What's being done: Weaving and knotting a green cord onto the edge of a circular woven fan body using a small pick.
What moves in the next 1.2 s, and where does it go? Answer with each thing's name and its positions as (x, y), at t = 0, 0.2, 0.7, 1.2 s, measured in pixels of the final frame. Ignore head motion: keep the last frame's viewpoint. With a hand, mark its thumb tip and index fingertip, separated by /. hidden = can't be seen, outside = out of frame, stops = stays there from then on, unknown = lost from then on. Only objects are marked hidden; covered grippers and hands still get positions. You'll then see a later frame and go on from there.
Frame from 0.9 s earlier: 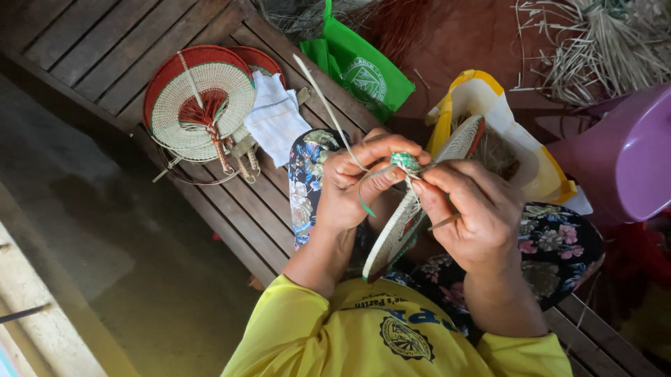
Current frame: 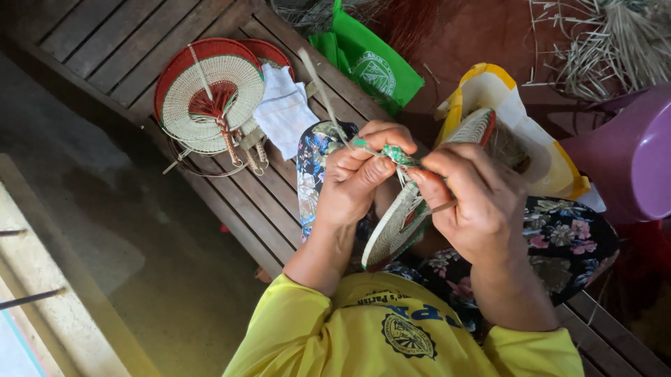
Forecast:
round woven fan with green handle: (413, 199) (403, 213) (444, 154) (413, 215)
small metal pick: (441, 207) (425, 215) (401, 210) (451, 241)
green cord: (390, 154) (390, 156) (380, 147) (413, 168)
left hand: (390, 159)/(410, 145) (393, 162)/(410, 145) (386, 153)/(397, 134) (405, 164)/(435, 155)
right hand: (419, 165)/(423, 163) (410, 171)/(416, 177) (397, 174)/(401, 179) (426, 187)/(436, 181)

